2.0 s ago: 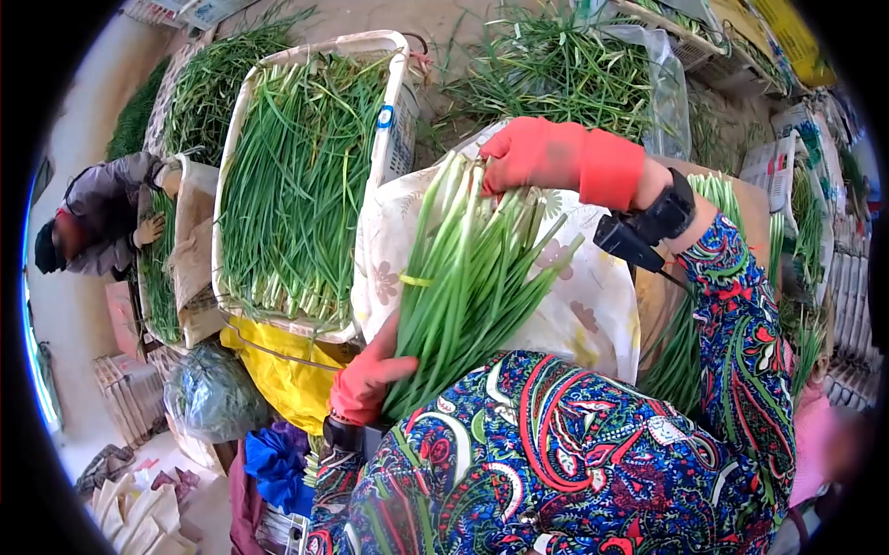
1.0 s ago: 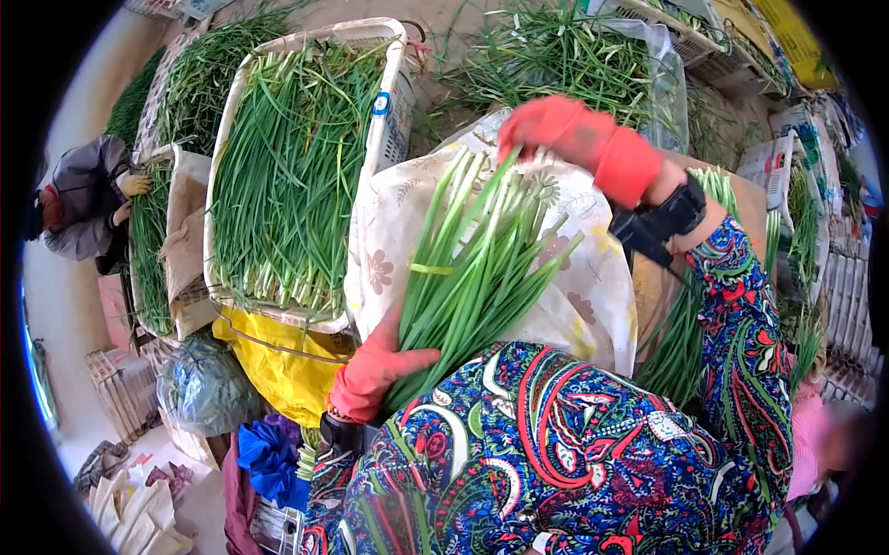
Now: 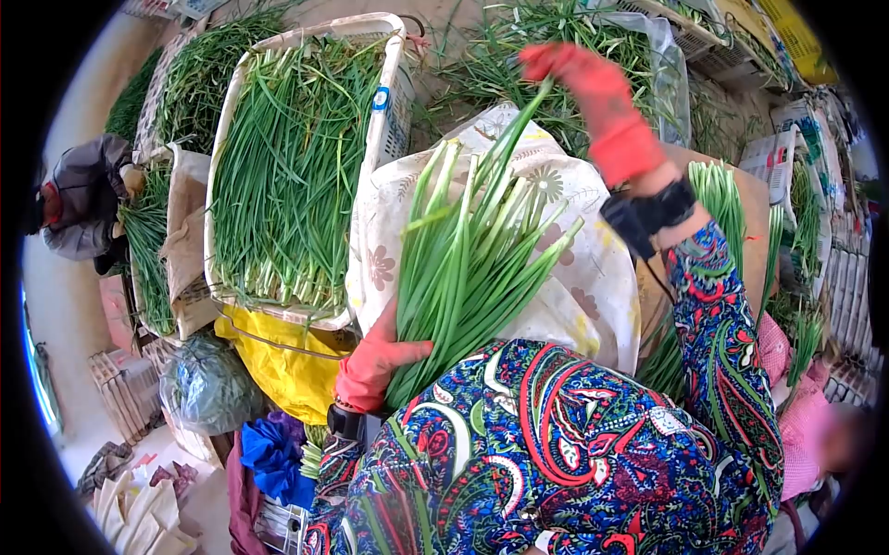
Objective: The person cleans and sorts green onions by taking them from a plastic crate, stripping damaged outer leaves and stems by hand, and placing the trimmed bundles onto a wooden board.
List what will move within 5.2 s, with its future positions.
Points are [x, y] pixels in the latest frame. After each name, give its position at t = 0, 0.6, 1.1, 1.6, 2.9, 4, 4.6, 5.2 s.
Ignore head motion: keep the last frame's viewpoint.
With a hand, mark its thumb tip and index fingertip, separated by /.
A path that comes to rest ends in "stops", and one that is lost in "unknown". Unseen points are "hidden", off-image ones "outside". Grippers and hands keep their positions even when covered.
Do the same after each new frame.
bunch of trimmed green onions: [465, 271] [456, 267] [454, 271] [437, 281] [435, 268] [452, 268] [445, 265] [451, 273]
single green onion stalk: [497, 160] [622, 78] [501, 42] [400, 249] hidden hidden hidden hidden
left hand: [434, 356]/[423, 277] [423, 342]/[417, 284] [365, 294]/[402, 289] [352, 298]/[411, 288] [393, 348]/[413, 312] [421, 361]/[414, 300] stops
right hand: [554, 63]/[533, 66] [723, 27]/[713, 20] outside [377, 108]/[360, 110] [499, 178]/[504, 165] [496, 161]/[486, 158] [488, 181]/[493, 176] [485, 238]/[480, 222]

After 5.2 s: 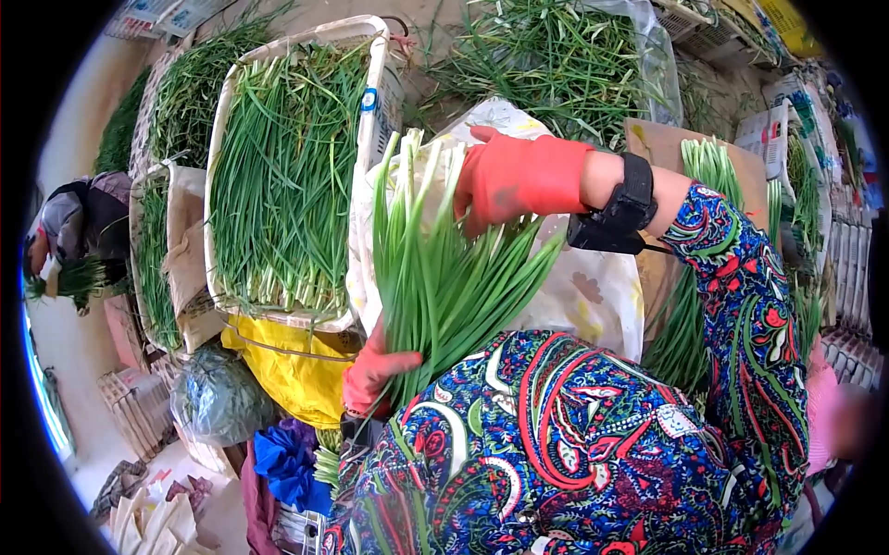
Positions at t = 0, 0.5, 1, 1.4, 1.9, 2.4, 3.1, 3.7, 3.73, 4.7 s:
bunch of trimmed green onions: [444, 271] [443, 270] [439, 265] [431, 288] [435, 271] [441, 231] [461, 216] outside hidden [335, 198]
left hand: [416, 360]/[405, 303] [409, 361]/[404, 306] [392, 358]/[407, 309] [404, 358]/[400, 298] [383, 350]/[401, 301] [417, 289]/[401, 239] [446, 277]/[429, 205] [251, 284]/[251, 237] [241, 294]/[251, 237] [371, 297]/[390, 274]
right hand: [476, 233]/[471, 216] [462, 169]/[455, 175] [444, 165]/[427, 144] [417, 249]/[426, 239] [580, 72]/[545, 60] [506, 82]/[441, 86] [433, 106]/[427, 67] unknown

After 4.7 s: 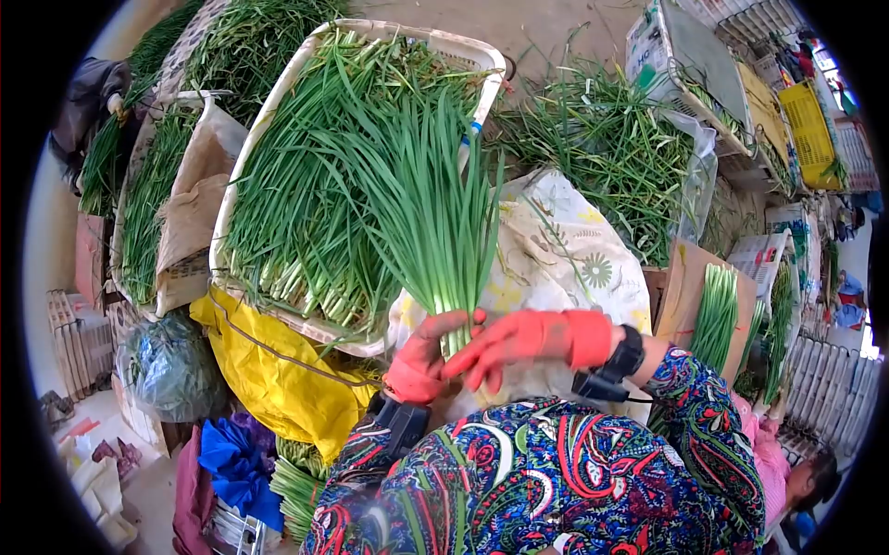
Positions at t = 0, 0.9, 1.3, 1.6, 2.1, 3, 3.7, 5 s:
bunch of trimmed green onions: [438, 229] [449, 229] [462, 228] [462, 224] [478, 229] [505, 274] [744, 339] [713, 346]
left hand: [453, 330]/[467, 313] [446, 395]/[458, 378] [439, 369]/[451, 351] [457, 354]/[461, 337] [480, 345]/[478, 326] [453, 423]/[450, 399] [592, 296]/[580, 276] [714, 318]/[734, 328]
right hand: [487, 362]/[460, 371] [524, 208]/[511, 187] [675, 132]/[671, 118] [698, 128]/[705, 111] [498, 267]/[500, 252] [478, 360]/[428, 338] [751, 333]/[752, 317] [742, 321]/[737, 318]

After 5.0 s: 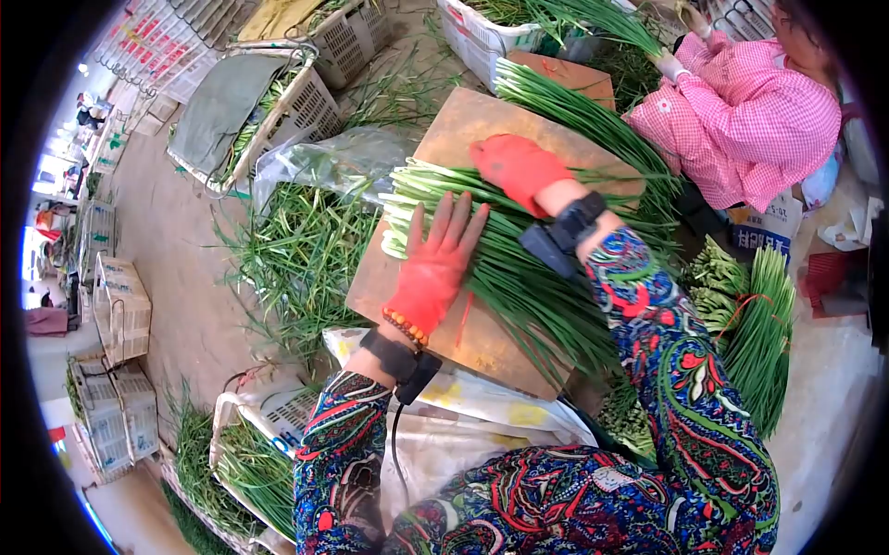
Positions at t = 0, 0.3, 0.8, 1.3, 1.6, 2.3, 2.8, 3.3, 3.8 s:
bunch of trimmed green onions: [507, 250] [497, 254] [491, 270] [461, 263] stops
bunch of untrimmed green onions: hidden hidden hidden hidden hidden [282, 518] [269, 492] [274, 488] [287, 471]
left hand: [457, 249]/[482, 205] [456, 243]/[471, 202] [449, 242]/[460, 204] [212, 429]/[195, 374] [239, 533]/[213, 497] [286, 517]/[268, 523] [270, 500]/[247, 498] [304, 507]/[274, 496] [257, 457]/[254, 464]
right hand: [483, 166]/[485, 164] [471, 198]/[459, 192] [453, 151]/[452, 134] [213, 382]/[214, 370] [278, 529]/[283, 527] [276, 485]/[287, 484] [265, 464]/[274, 465] [256, 437]/[256, 453] [260, 432]/[263, 440]

